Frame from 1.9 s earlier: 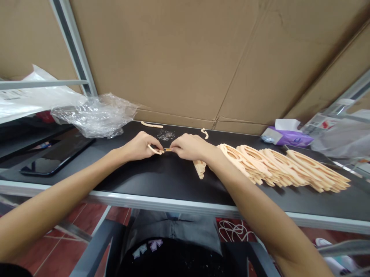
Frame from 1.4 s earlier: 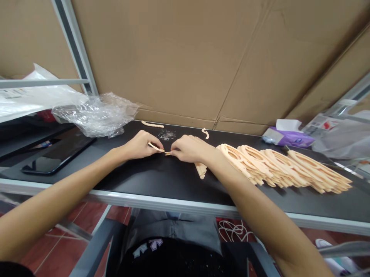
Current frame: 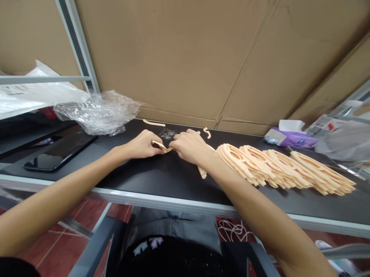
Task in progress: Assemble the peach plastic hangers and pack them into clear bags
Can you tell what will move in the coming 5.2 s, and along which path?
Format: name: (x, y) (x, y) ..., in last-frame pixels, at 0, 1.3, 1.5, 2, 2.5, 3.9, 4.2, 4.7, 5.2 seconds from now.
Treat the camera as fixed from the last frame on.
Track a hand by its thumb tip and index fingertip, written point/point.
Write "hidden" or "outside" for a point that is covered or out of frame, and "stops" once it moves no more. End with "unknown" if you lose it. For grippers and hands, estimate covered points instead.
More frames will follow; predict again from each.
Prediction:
peach plastic hanger hook: hidden (158, 145) (159, 145) (159, 142) (159, 140) (160, 137) (149, 120) (137, 103) (161, 116)
curved peach hanger arm: (172, 148) (169, 151) (169, 151) (167, 149) (166, 147) (168, 143) (167, 135) (161, 120) (127, 137)
right hand: (178, 146)/(175, 150) (174, 147)/(174, 152) (172, 149)/(174, 153) (172, 149)/(173, 152) (172, 148)/(172, 151) (170, 145)/(172, 149) (170, 134)/(171, 135) (192, 127)/(191, 128) (162, 130)/(161, 129)

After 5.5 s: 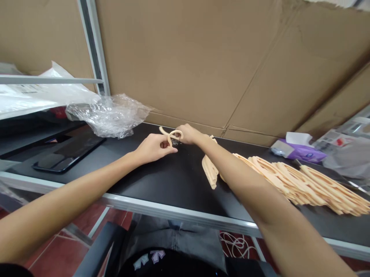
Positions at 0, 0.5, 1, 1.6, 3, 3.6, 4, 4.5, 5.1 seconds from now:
peach plastic hanger hook: (175, 135) (171, 132) (166, 125) (175, 138) (166, 159) (167, 162) (168, 163) (169, 163) (168, 158)
curved peach hanger arm: (165, 132) (174, 137) (177, 137) (182, 143) (186, 156) (186, 158) (185, 159) (184, 160) (182, 162)
left hand: (176, 150)/(167, 150) (169, 147)/(166, 146) (166, 139)/(165, 139) (173, 148)/(172, 148) (174, 162)/(176, 162) (176, 162)/(175, 165) (174, 163)/(173, 167) (174, 164)/(172, 167) (172, 160)/(170, 164)
right hand: (178, 138)/(176, 138) (170, 141)/(171, 141) (183, 137)/(177, 139) (184, 145)/(183, 146) (190, 157)/(187, 160) (190, 158)/(186, 161) (186, 157)/(184, 161) (185, 157)/(184, 162) (185, 163)/(186, 168)

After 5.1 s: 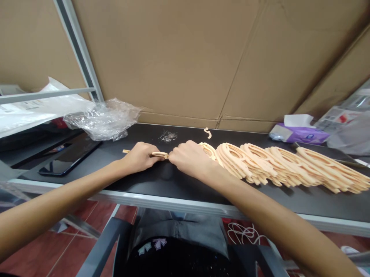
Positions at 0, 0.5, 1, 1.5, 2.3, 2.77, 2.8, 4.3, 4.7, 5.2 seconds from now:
peach plastic hanger hook: (160, 154) (150, 137) (159, 130) (158, 134) (158, 134) (157, 134) (157, 134) (153, 138) (150, 140) (142, 130)
curved peach hanger arm: (128, 152) (126, 152) (124, 153) (123, 155) (122, 154) (122, 154) (122, 154) (119, 156) (128, 155) (118, 149)
curved peach hanger arm: (169, 156) (167, 146) (175, 151) (174, 150) (173, 150) (173, 150) (173, 150) (169, 147) (172, 146) (159, 150)
small notched peach hanger tip: (208, 133) (208, 133) (208, 133) (207, 135) (224, 129) (234, 135) (234, 135) (176, 127) (176, 136) (181, 134)
left hand: (162, 156)/(162, 159) (163, 149)/(162, 149) (158, 144)/(157, 143) (157, 146)/(156, 146) (156, 145)/(156, 147) (156, 145)/(156, 147) (156, 145)/(156, 147) (151, 145)/(153, 144) (177, 148)/(176, 147) (158, 151)/(164, 152)
right hand: (175, 157)/(177, 162) (170, 148)/(173, 152) (206, 133)/(204, 132) (211, 137)/(211, 137) (228, 135)/(230, 136) (241, 140)/(243, 141) (240, 139)/(242, 140) (187, 126)/(186, 133) (182, 136)/(179, 134) (186, 137)/(180, 139)

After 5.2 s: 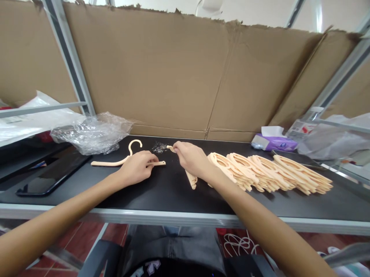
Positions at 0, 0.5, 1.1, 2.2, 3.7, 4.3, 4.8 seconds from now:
peach plastic hanger hook: (135, 144) (117, 151) (118, 152) (119, 155) (121, 161) (118, 165) (118, 165)
curved peach hanger arm: (110, 163) (107, 164) (108, 166) (107, 166) (98, 179) (95, 181) hidden
curved peach hanger arm: (151, 163) (152, 169) (151, 174) (152, 176) (150, 165) (148, 164) (142, 168)
small notched peach hanger tip: (172, 148) (184, 152) (183, 153) (181, 154) (169, 158) (163, 155) (163, 155)
left hand: (151, 164)/(157, 164) (155, 170)/(154, 173) (155, 173)/(154, 178) (155, 174)/(156, 178) (146, 168)/(156, 166) (150, 167)/(154, 165) (115, 171)/(122, 163)
right hand: (177, 150)/(172, 151) (166, 166)/(170, 173) (166, 170)/(170, 179) (168, 172)/(172, 179) (177, 143)/(178, 146) (193, 149)/(189, 149) (192, 147)/(187, 147)

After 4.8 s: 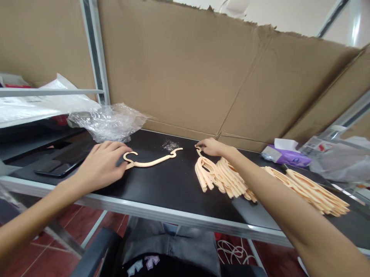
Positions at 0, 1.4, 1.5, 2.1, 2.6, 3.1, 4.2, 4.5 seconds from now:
peach plastic hanger hook: (130, 156) hidden hidden (131, 169) hidden hidden (125, 136) (130, 134)
curved peach hanger arm: hidden (130, 189) (139, 190) (169, 202) (173, 176) (182, 170) (178, 158) (180, 158)
curved peach hanger arm: (153, 162) (151, 162) (154, 161) (160, 162) (140, 156) (144, 153) (128, 146) (132, 151)
small notched peach hanger tip: (175, 152) (165, 151) (168, 148) (166, 144) (133, 144) (133, 144) (115, 143) (117, 146)
small notched peach hanger tip: (198, 148) (171, 155) (172, 158) (172, 156) (179, 149) (189, 147) (187, 164) (190, 162)
left hand: (127, 162)/(133, 155) (132, 183)/(144, 180) (135, 188)/(148, 183) (166, 199)/(172, 204) (172, 175)/(175, 179) (180, 169)/(183, 173) (172, 157)/(172, 160) (173, 157)/(177, 157)
right hand: (202, 148)/(196, 148) (166, 163)/(162, 151) (166, 165)/(163, 153) (173, 157)/(168, 161) (178, 151)/(176, 155) (187, 146)/(185, 152) (186, 165)/(188, 171) (191, 164)/(190, 170)

